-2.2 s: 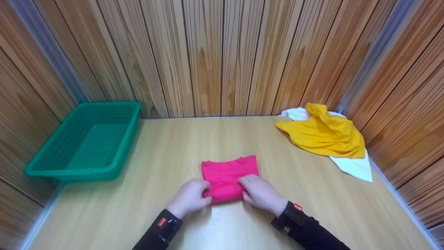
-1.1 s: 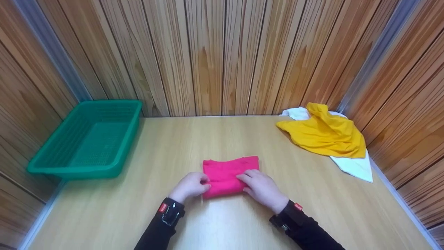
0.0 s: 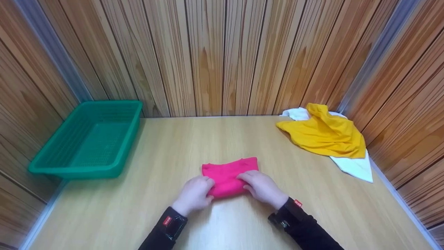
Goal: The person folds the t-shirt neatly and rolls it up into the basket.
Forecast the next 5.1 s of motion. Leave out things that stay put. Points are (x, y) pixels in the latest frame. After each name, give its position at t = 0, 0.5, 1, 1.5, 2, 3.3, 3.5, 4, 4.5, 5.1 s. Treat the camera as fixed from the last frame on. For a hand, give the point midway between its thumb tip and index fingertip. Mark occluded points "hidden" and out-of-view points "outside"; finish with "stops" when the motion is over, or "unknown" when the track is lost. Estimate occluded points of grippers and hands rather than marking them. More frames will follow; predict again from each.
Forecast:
left hand: (214, 194) (215, 188) (214, 185) (214, 184) (215, 189) (218, 183) (217, 181) (213, 175) (220, 179) (221, 178)
right hand: (243, 183) (241, 179) (238, 176) (242, 177) (242, 177) (242, 173) (241, 172) (240, 169) (239, 170) (239, 174)

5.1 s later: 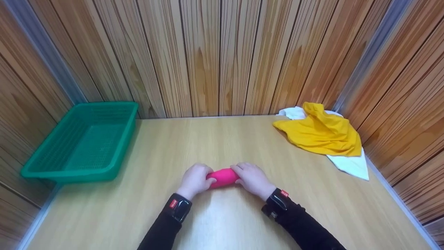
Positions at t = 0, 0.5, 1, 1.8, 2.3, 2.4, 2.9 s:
pink t-shirt: (223, 178) (224, 184) (227, 184) (227, 184) (204, 173) (193, 167) hidden
left hand: (218, 178) (220, 185) (229, 189) (230, 187) (201, 181) (190, 177) unknown
right hand: (237, 174) (236, 180) (236, 181) (236, 181) (260, 170) (267, 170) unknown

